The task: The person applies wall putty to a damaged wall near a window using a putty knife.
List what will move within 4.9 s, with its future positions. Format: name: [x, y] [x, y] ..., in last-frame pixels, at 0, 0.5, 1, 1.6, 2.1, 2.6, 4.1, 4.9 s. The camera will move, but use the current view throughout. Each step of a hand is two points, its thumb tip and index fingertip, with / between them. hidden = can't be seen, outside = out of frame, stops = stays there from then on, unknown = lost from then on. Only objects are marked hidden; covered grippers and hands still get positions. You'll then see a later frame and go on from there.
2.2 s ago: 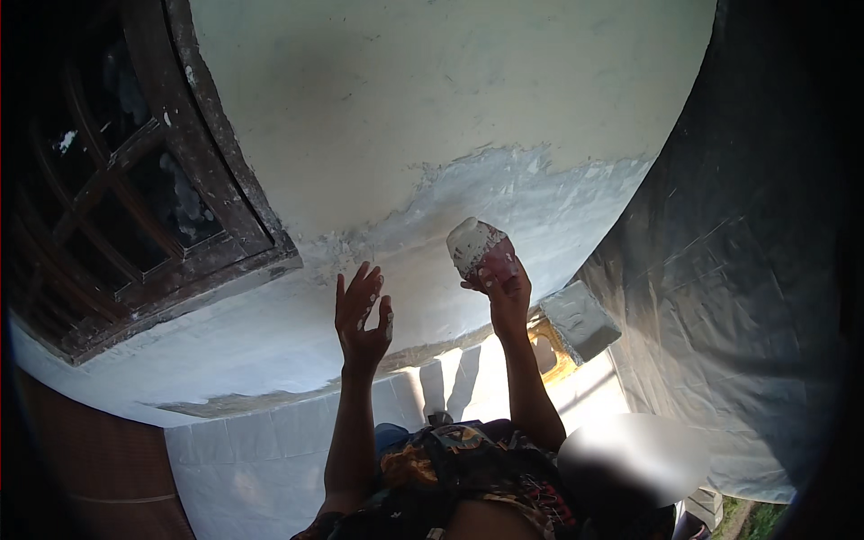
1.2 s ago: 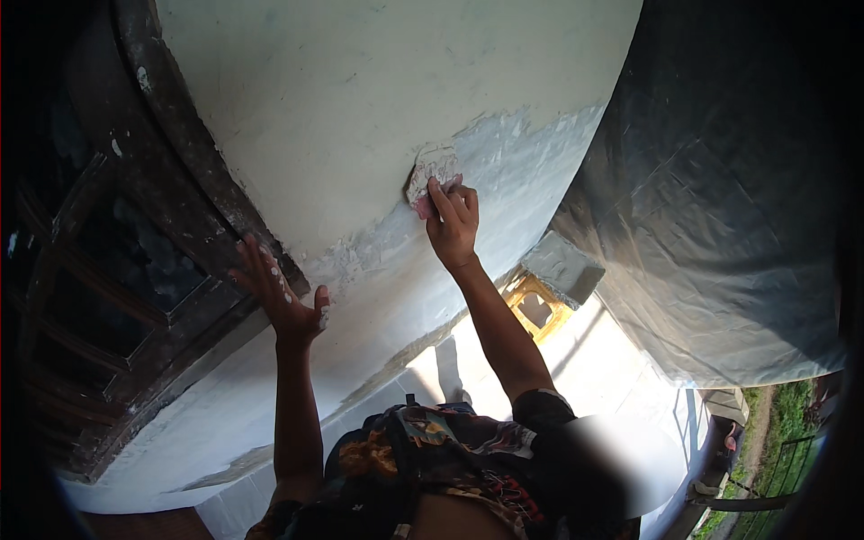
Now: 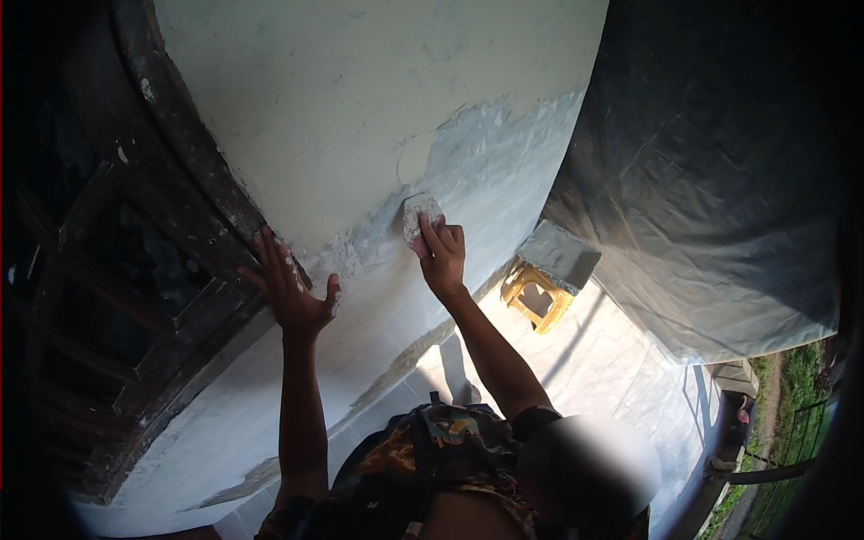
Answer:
pink putty knife: [423, 220] [416, 234] [430, 164] [415, 161] [425, 158] [429, 163] [431, 151] [366, 210]
right hand: [414, 234]/[419, 208] [415, 246]/[416, 221] [425, 183]/[431, 154] [412, 188]/[419, 158] [424, 183]/[432, 155] [421, 190]/[431, 159] [417, 179]/[430, 154] [367, 252]/[371, 211]

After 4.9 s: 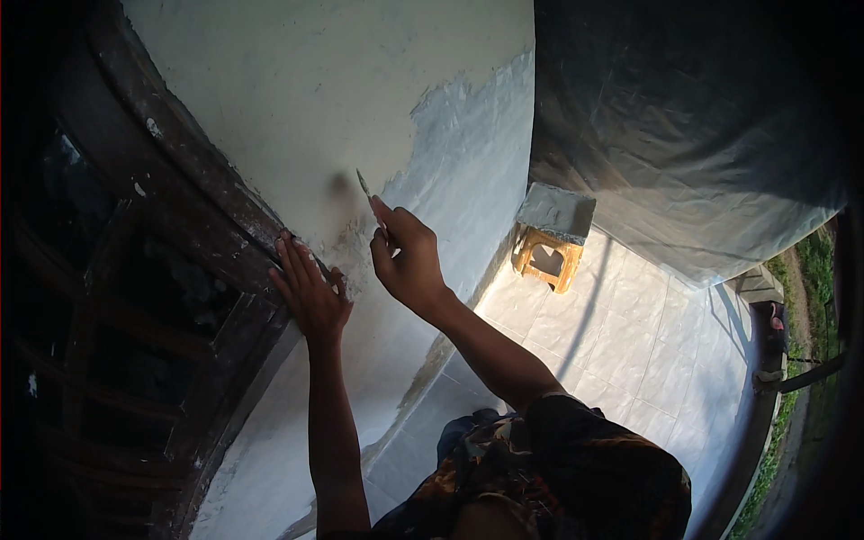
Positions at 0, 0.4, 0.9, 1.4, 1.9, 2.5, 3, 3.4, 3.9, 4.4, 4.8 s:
pink putty knife: [370, 198] [397, 153] [406, 152] [410, 151] [412, 159] [412, 219] [408, 223] [411, 206] [416, 209] [430, 200] [412, 179]
right hand: [380, 236]/[374, 198] [406, 179]/[399, 152] [415, 180]/[412, 150] [418, 177]/[413, 146] [420, 182]/[416, 152] [419, 227]/[412, 199] [418, 226]/[409, 198] [415, 218]/[408, 189] [423, 220]/[417, 190] [433, 209]/[430, 183] [421, 198]/[415, 169]

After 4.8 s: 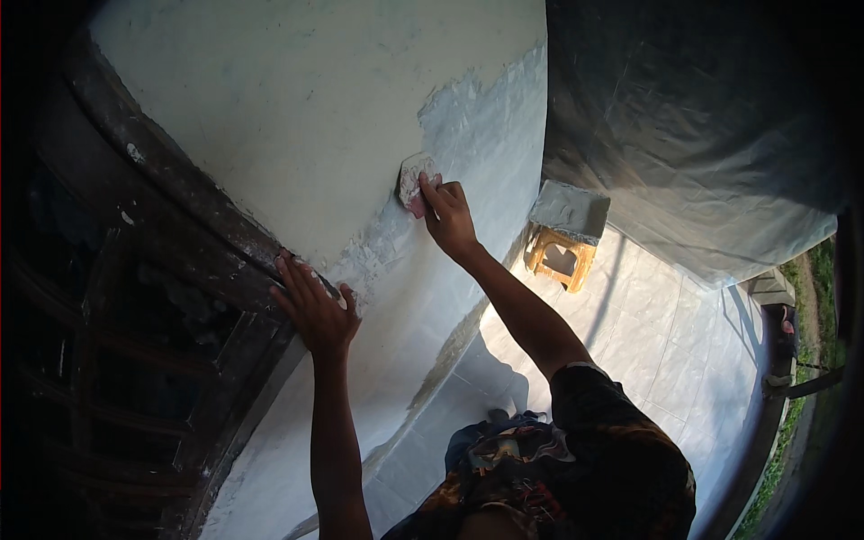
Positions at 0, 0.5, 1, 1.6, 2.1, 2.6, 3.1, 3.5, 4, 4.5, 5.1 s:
pink putty knife: [420, 182] [408, 201] [406, 213] [422, 219] [438, 215] [431, 210] [440, 213] [427, 220] [432, 221] [422, 195] [434, 221]
right hand: [430, 202]/[422, 173] [416, 217]/[409, 186] [416, 228]/[405, 199] [426, 234]/[420, 205] [439, 227]/[435, 195] [429, 227]/[430, 197] [438, 232]/[437, 202] [434, 232]/[428, 204] [438, 235]/[432, 207] [433, 214]/[424, 185] [443, 232]/[433, 206]

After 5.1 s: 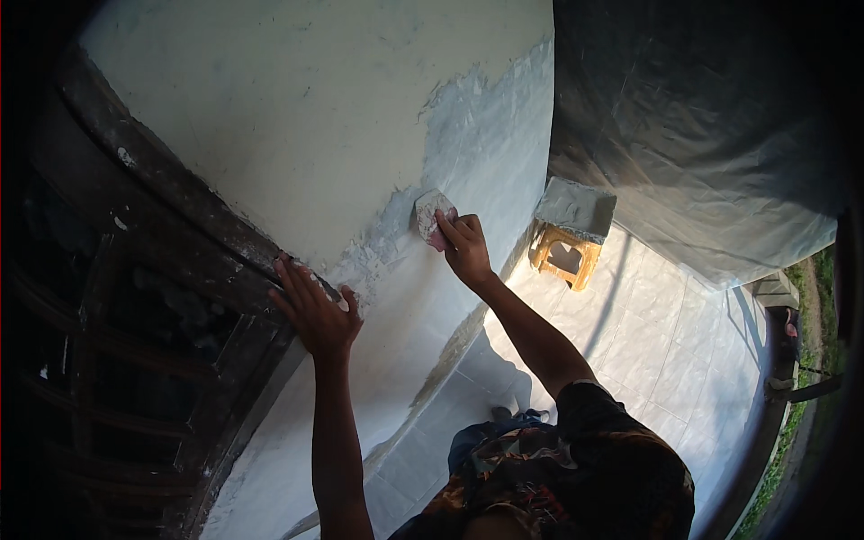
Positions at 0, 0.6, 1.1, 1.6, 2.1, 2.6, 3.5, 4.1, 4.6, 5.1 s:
pink putty knife: [435, 220] [446, 191] [439, 182] [451, 181] [455, 187] [462, 177] [442, 200] [444, 190] [442, 186] [450, 184]
right hand: [444, 231]/[433, 205] [450, 202]/[447, 176] [448, 195]/[441, 166] [457, 197]/[454, 168] [455, 202]/[454, 173] [468, 187]/[467, 160] [450, 213]/[447, 182] [454, 207]/[455, 179] stops

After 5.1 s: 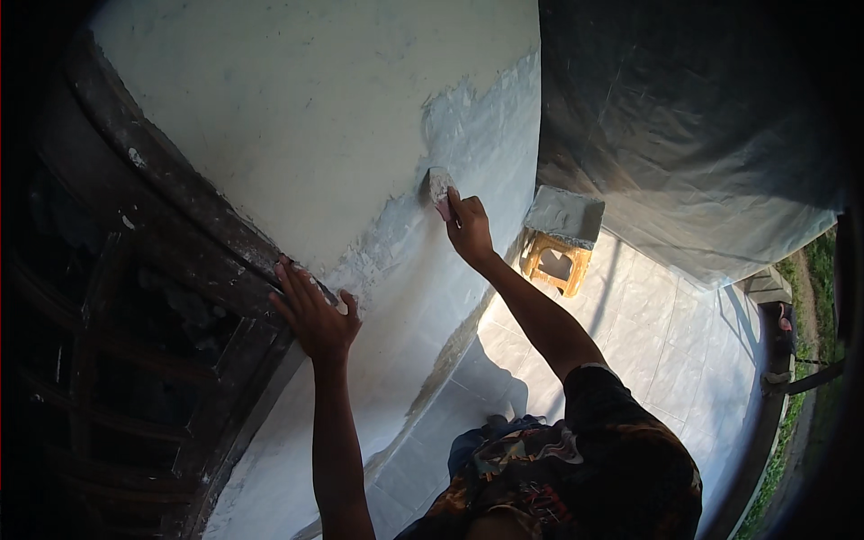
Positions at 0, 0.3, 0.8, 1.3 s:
pink putty knife: [441, 193] [423, 136] [440, 131] [475, 174]
right hand: [448, 213]/[448, 184] [431, 160]/[430, 129] [447, 160]/[447, 129] [478, 195]/[475, 181]

